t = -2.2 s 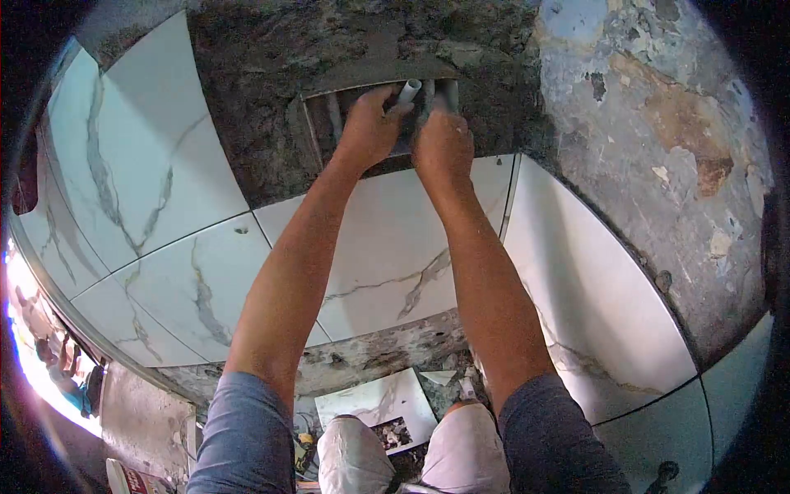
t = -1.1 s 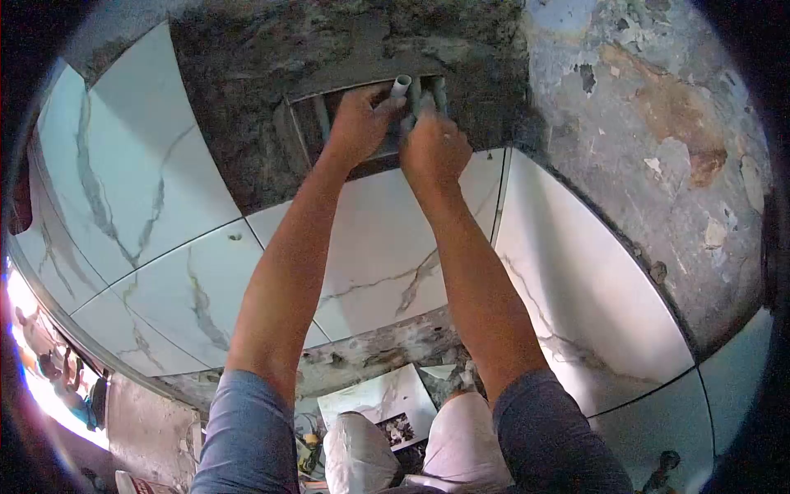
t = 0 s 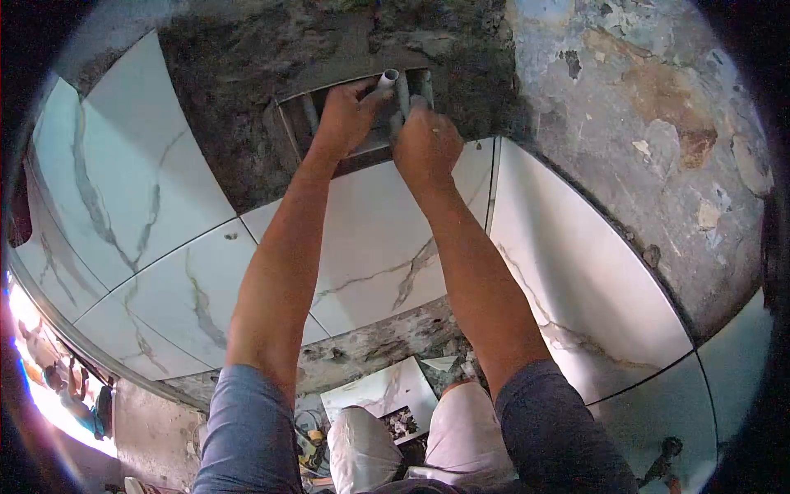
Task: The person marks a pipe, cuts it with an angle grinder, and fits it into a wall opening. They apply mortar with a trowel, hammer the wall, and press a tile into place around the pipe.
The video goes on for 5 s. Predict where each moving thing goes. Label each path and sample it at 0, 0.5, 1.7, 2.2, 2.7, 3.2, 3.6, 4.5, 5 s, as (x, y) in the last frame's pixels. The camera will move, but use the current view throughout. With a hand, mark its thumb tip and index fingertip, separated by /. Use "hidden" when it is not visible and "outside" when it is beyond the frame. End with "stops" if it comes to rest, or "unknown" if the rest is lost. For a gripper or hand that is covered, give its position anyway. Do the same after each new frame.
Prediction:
short white PVC pipe: (385, 83) (385, 83) (385, 82) (385, 81) (385, 80) (388, 80) (422, 74) (408, 83) (409, 83)
thin grey-white PVC pipe piece: (404, 95) (403, 93) (403, 92) (403, 93) (442, 153) (455, 265) (459, 337) stops
left hand: (387, 94)/(384, 88) (389, 93)/(385, 85) (389, 93)/(385, 85) (386, 93)/(385, 84) (385, 92)/(383, 94) (380, 91)/(379, 84) (386, 95)/(380, 84) (387, 74)/(381, 100) (386, 73)/(383, 96)
right hand: (404, 117)/(414, 112) (408, 117)/(411, 115) (407, 116)/(411, 111) (402, 116)/(410, 111) (434, 173)/(451, 169) (384, 97)/(410, 84) (410, 79)/(423, 82) (405, 89)/(415, 90) (405, 90)/(416, 92)

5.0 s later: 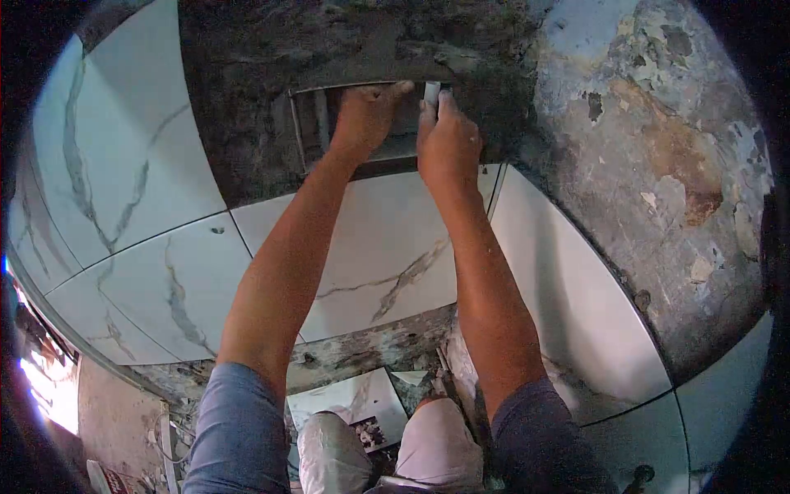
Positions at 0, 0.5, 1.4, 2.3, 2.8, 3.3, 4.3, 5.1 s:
left hand: (409, 82)/(401, 105) (408, 80)/(401, 76) (411, 85)/(406, 85) (411, 86)/(406, 82) (411, 83)/(408, 78) (411, 83)/(400, 78) stops

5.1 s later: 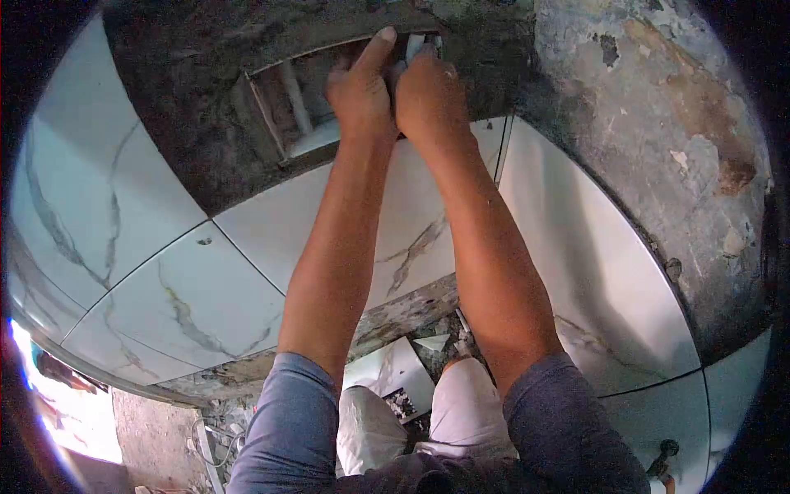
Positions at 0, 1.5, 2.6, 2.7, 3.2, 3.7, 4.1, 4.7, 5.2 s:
short white PVC pipe: (413, 49) (409, 46) (406, 45) (404, 44) (403, 59) (405, 64) (402, 69) (408, 63) (414, 62)
left hand: (392, 38)/(376, 33) (388, 32)/(373, 30) (388, 32)/(376, 30) (390, 34)/(376, 31) (389, 37)/(371, 32) (415, 41)/(417, 37) (415, 35)/(416, 31) (417, 36)/(417, 39) (422, 29)/(416, 41)
right hand: (408, 70)/(419, 66) (401, 59)/(424, 47) (390, 63)/(415, 47) (386, 67)/(411, 46) (412, 97)/(417, 80) (405, 96)/(410, 80) (412, 102)/(418, 88) (401, 98)/(414, 86) (400, 96)/(413, 83)

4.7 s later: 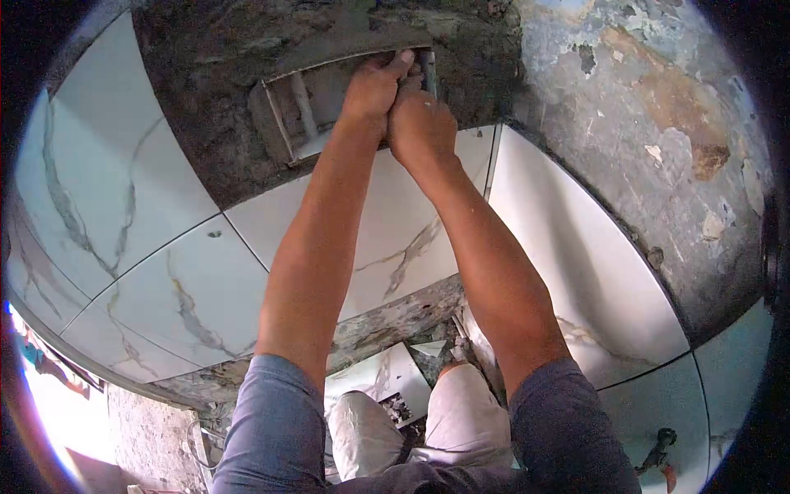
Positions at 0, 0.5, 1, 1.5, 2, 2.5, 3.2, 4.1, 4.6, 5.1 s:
left hand: (412, 53)/(413, 55) (417, 46)/(412, 57) (413, 52)/(407, 57) (405, 52)/(408, 56) (411, 54)/(407, 59) (413, 59)/(412, 58) (419, 58)/(416, 60) (357, 67)/(358, 60) (306, 106)/(295, 84) (255, 388)/(248, 385)
right hand: (398, 108)/(411, 98) (398, 106)/(410, 95) (400, 102)/(411, 91) (416, 113)/(417, 108) (405, 119)/(410, 112) (406, 115)/(409, 109) (412, 110)/(412, 108) (415, 151)/(422, 141) (424, 88)/(462, 53) (379, 392)/(377, 381)

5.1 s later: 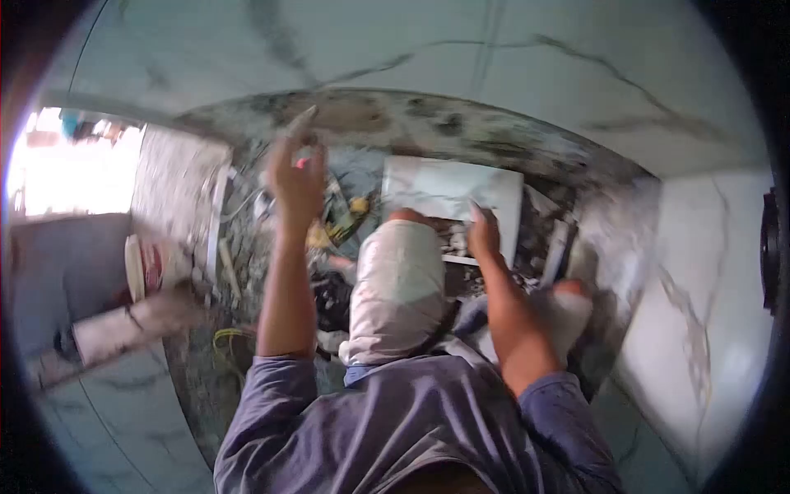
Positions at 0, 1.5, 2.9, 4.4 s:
flat scraper trowel with orange grip: hidden (318, 335) (249, 208) hidden
left hand: (322, 147)/(314, 137) (335, 338)/(332, 332) (238, 213)/(235, 200) unknown
right hand: (471, 218)/(475, 204) (488, 217)/(492, 212) (356, 257)/(350, 188) unknown

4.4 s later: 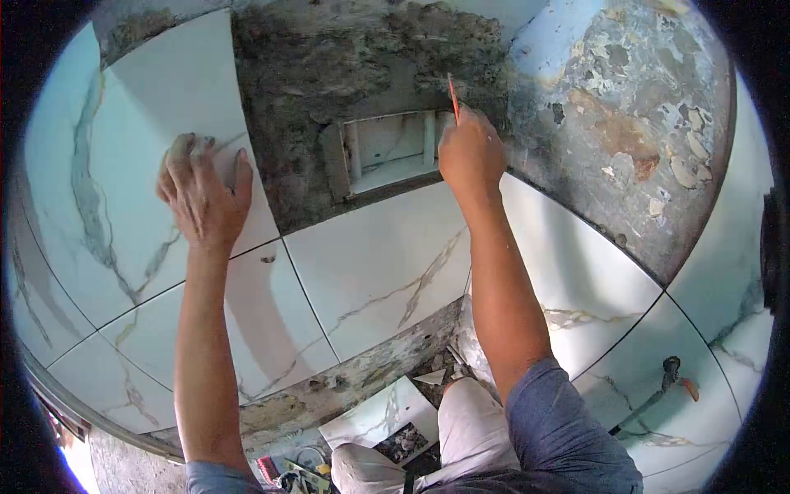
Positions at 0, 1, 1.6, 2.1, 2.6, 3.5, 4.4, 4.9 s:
flat scraper trowel with orange grip: (454, 101) (353, 115) (506, 118) (429, 95) (477, 114) (506, 132) (488, 128) (498, 130)
right hand: (453, 126)/(458, 121) (355, 145)/(366, 149) (510, 120)/(511, 128) (430, 124)/(432, 125) (479, 125)/(478, 129) (500, 148)/(503, 142) (490, 130)/(497, 134) (500, 132)/(509, 130)

